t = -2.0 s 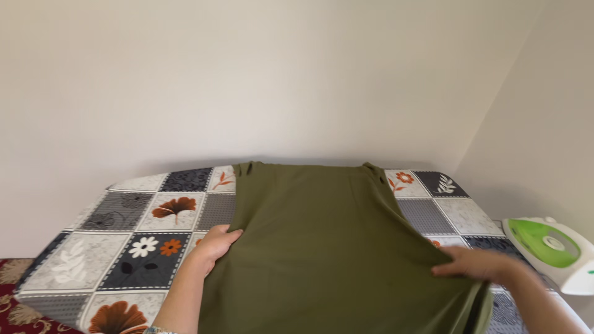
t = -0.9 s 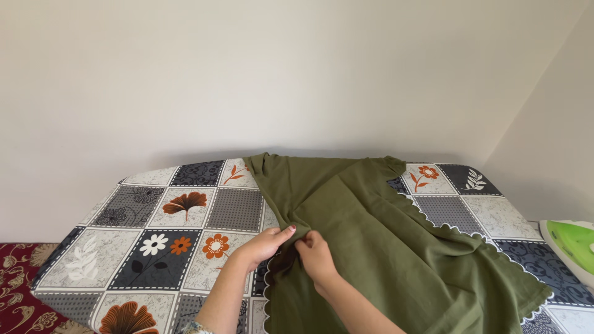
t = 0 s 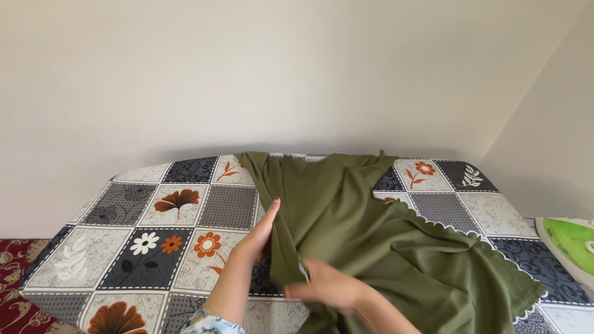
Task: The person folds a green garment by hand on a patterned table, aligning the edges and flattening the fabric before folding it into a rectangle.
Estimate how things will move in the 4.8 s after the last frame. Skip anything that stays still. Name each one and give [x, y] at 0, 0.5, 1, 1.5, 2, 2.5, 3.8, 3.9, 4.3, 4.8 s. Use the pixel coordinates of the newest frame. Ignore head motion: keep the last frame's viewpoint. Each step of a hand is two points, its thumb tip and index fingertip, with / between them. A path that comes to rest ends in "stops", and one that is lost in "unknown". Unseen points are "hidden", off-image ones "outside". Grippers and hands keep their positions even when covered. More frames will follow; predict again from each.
olive green tunic with white scalloped trim: [371, 243] [369, 235] [300, 220] [309, 253] [316, 252] [315, 247] [319, 215] [321, 219] [329, 245] [334, 250]
left hand: [278, 197]/[284, 214] [236, 199]/[226, 191] [93, 243]/[78, 234] [182, 243]/[158, 259] [206, 232]/[202, 242] [239, 210]/[238, 205] [166, 232]/[166, 226] [162, 241]/[160, 229] [159, 278]/[143, 254] [174, 267]/[156, 257]
right hand: [284, 295]/[274, 282] [383, 291]/[376, 274] [405, 200]/[392, 190] [444, 282]/[428, 256] [415, 251]/[416, 217] [426, 248]/[413, 247] [506, 253]/[498, 241] [519, 261]/[508, 246] [585, 326]/[567, 298] outside

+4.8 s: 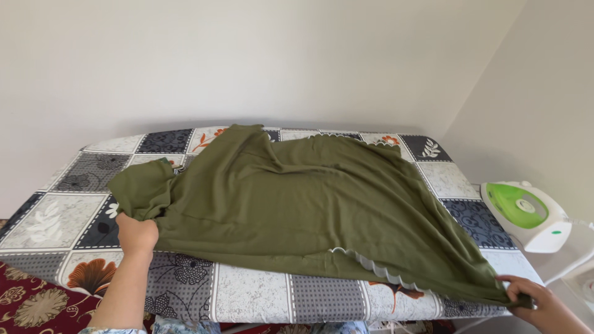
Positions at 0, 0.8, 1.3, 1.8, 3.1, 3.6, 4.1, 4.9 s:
olive green tunic with white scalloped trim: [302, 209] [293, 212] [293, 219] [293, 193] [294, 192] [282, 189] [303, 197] [311, 188]
left hand: [149, 226]/[131, 218] [98, 245]/[93, 248] [100, 231]/[90, 228] [170, 179]/[170, 177] [232, 207]/[238, 198] [305, 199]/[307, 186] [324, 179]/[322, 170] [319, 150]/[312, 140]
right hand: [510, 309]/[517, 304] [505, 262]/[496, 257] [525, 305]/[514, 308] [488, 224]/[502, 218] [502, 246]/[498, 239] [410, 200]/[418, 203] [464, 198]/[471, 207] [401, 177]/[409, 181]

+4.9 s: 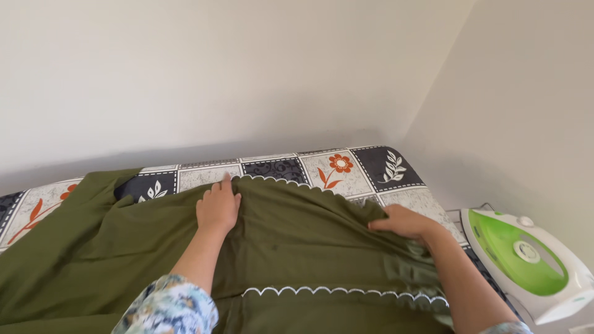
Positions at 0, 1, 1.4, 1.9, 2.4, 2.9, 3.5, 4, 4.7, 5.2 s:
olive green tunic with white scalloped trim: [227, 264] [230, 258] [238, 266] [205, 278] [200, 284] [201, 280] [202, 267] [198, 266] [200, 273] [201, 275]
left hand: [238, 194]/[227, 178] [239, 202]/[237, 178] [235, 247]/[242, 219] [273, 332]/[275, 294] outside/[230, 301] [215, 328]/[220, 294] [212, 306]/[213, 299] [209, 309]/[209, 300] [204, 317]/[200, 316] [210, 315]/[208, 309]
right hand: [357, 231]/[369, 226] [430, 214]/[432, 214] [459, 296]/[482, 324] [464, 330]/[470, 328] outside outside [454, 320]/[454, 314] [456, 325]/[453, 308] outside/[464, 320] outside

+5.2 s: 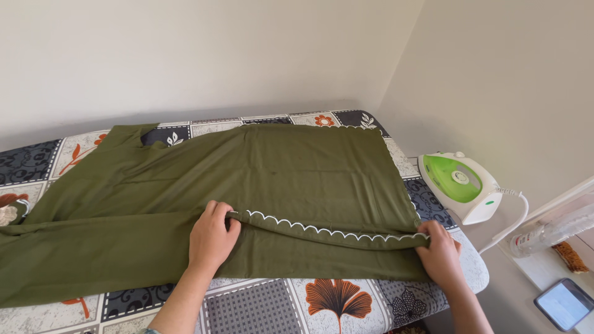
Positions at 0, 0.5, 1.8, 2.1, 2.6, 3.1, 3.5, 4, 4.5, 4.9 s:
olive green tunic with white scalloped trim: [223, 193] [223, 188] [226, 195] [227, 194] [234, 197] [231, 196] [227, 199] [230, 201] [225, 205] [225, 205]
left hand: [232, 220]/[229, 217] [232, 215]/[232, 203] [261, 216]/[266, 205] [278, 198]/[279, 205] [282, 210]/[279, 209] [278, 204]/[277, 200] [282, 226]/[283, 224] [282, 257]/[281, 254] [266, 262]/[266, 255] [241, 266]/[237, 271]
right hand: [423, 250]/[420, 236] [421, 232]/[432, 201] [425, 229]/[428, 220] [422, 204]/[426, 206] [421, 209]/[422, 210] [421, 213]/[420, 205] [420, 223]/[422, 213] [441, 278]/[431, 262] [443, 273]/[430, 260] [438, 273]/[434, 266]

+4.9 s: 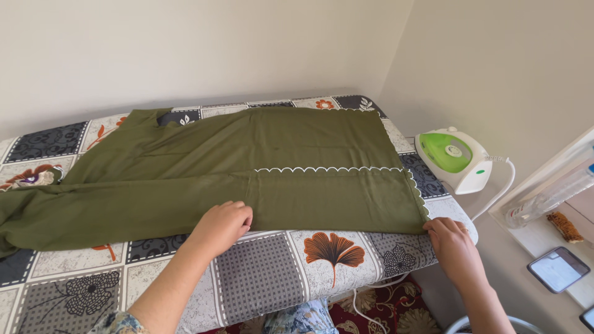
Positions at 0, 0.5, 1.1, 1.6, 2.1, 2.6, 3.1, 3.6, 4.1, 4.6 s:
olive green tunic with white scalloped trim: [232, 172] [231, 173] [225, 173] [230, 170] [221, 176] [219, 176] [216, 178] [213, 175] [199, 175] [186, 170]
left hand: [246, 226]/[243, 229] [225, 232]/[241, 230] [273, 206]/[268, 182] [138, 219]/[139, 204] [90, 241]/[92, 232] [79, 245]/[87, 221] [60, 255]/[65, 248] [16, 260]/[17, 253] outside outside
right hand: [430, 234]/[426, 229] [439, 244]/[437, 236] [345, 197]/[360, 176] [330, 221]/[342, 200] [192, 232]/[188, 220] [195, 232]/[179, 226] [190, 241]/[175, 239] [188, 249]/[172, 244] [151, 242]/[141, 240] [74, 227]/[61, 225]

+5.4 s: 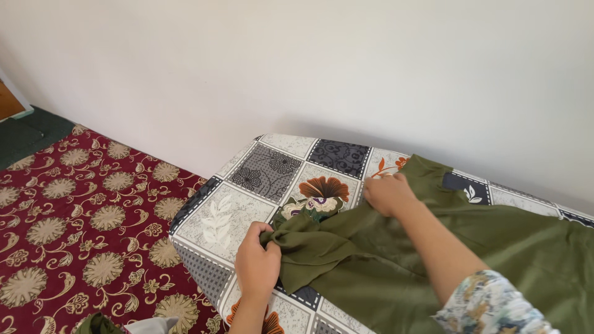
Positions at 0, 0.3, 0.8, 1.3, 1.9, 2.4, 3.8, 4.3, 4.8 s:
olive green tunic with white scalloped trim: [455, 260] [440, 263] [428, 263] [419, 257] [428, 253] [422, 257] [391, 236] [399, 226] [398, 225]
left hand: [269, 247]/[275, 239] [269, 248]/[274, 239] [268, 247]/[273, 236] [256, 245]/[259, 235] [256, 247]/[260, 235] [254, 254]/[261, 238] [243, 235]/[244, 230] [246, 231]/[252, 218] [252, 227]/[250, 222]
right hand: [367, 189]/[373, 193] [384, 201]/[391, 208] [388, 209]/[399, 210] [366, 189]/[374, 195] [406, 190]/[424, 188] [425, 181]/[436, 185] [338, 173]/[332, 153] [264, 222]/[266, 221] [279, 228]/[281, 235]

